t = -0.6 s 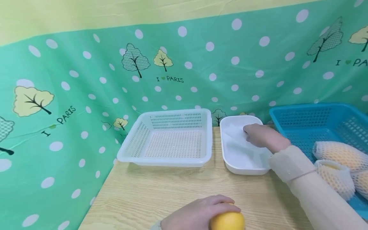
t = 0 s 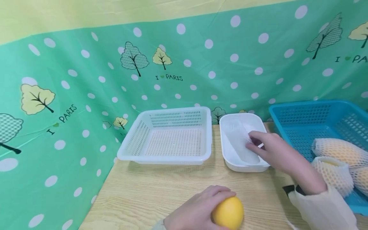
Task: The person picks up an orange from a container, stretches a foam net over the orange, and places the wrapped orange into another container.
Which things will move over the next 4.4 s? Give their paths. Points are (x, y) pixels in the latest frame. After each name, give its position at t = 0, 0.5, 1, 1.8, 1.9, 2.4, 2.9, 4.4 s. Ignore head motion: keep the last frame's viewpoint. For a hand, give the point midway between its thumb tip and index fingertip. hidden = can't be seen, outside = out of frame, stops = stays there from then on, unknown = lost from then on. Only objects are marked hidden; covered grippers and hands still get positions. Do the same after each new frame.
orange: (228, 213) (233, 211) (242, 212) stops
white foam net sleeve: (240, 142) (242, 150) (231, 158) (216, 158) (217, 159) (216, 159) (218, 155) (235, 173)
left hand: (233, 215) (237, 211) (234, 186) (217, 170) (214, 170) (210, 172) (205, 168) (222, 190)
right hand: (245, 147) (246, 157) (231, 156) (222, 170) (225, 169) (227, 167) (229, 164) (248, 193)

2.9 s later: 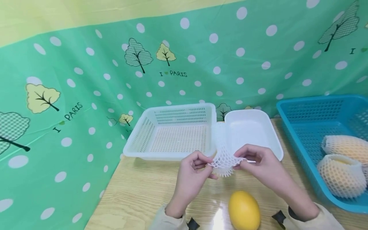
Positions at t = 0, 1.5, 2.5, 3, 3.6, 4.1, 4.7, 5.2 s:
orange: (244, 210) (244, 210) (247, 212) (247, 209) (247, 206) (245, 206) (242, 196) (242, 198)
white foam net sleeve: (223, 153) (240, 172) (240, 176) (241, 179) (240, 180) (239, 181) (237, 181) (238, 188)
left hand: (210, 166) (228, 188) (230, 195) (235, 207) (232, 210) (233, 191) (240, 192) (240, 200)
right hand: (234, 162) (254, 192) (252, 209) (255, 211) (256, 207) (255, 210) (248, 196) (242, 193)

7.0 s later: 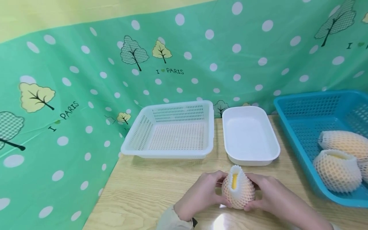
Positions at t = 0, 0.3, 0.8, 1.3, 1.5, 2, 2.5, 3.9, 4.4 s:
orange: (238, 190) (239, 192) (239, 191) (239, 192) (239, 193) (237, 188) (237, 175) (274, 163) (312, 120)
white foam net sleeve: (237, 188) (239, 189) (238, 189) (239, 190) (239, 192) (237, 187) (237, 175) (272, 163) (310, 120)
left hand: (231, 194) (231, 197) (236, 192) (236, 194) (235, 196) (234, 194) (230, 178) (235, 191) (232, 193)
right hand: (241, 194) (242, 198) (239, 187) (243, 192) (244, 194) (240, 187) (239, 173) (267, 164) (310, 116)

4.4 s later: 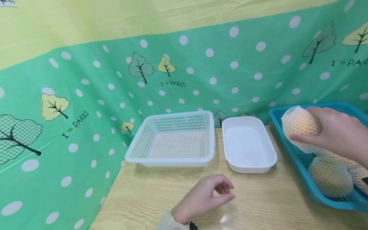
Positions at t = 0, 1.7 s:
orange: (302, 128) (302, 144)
white foam net sleeve: (301, 128) (302, 144)

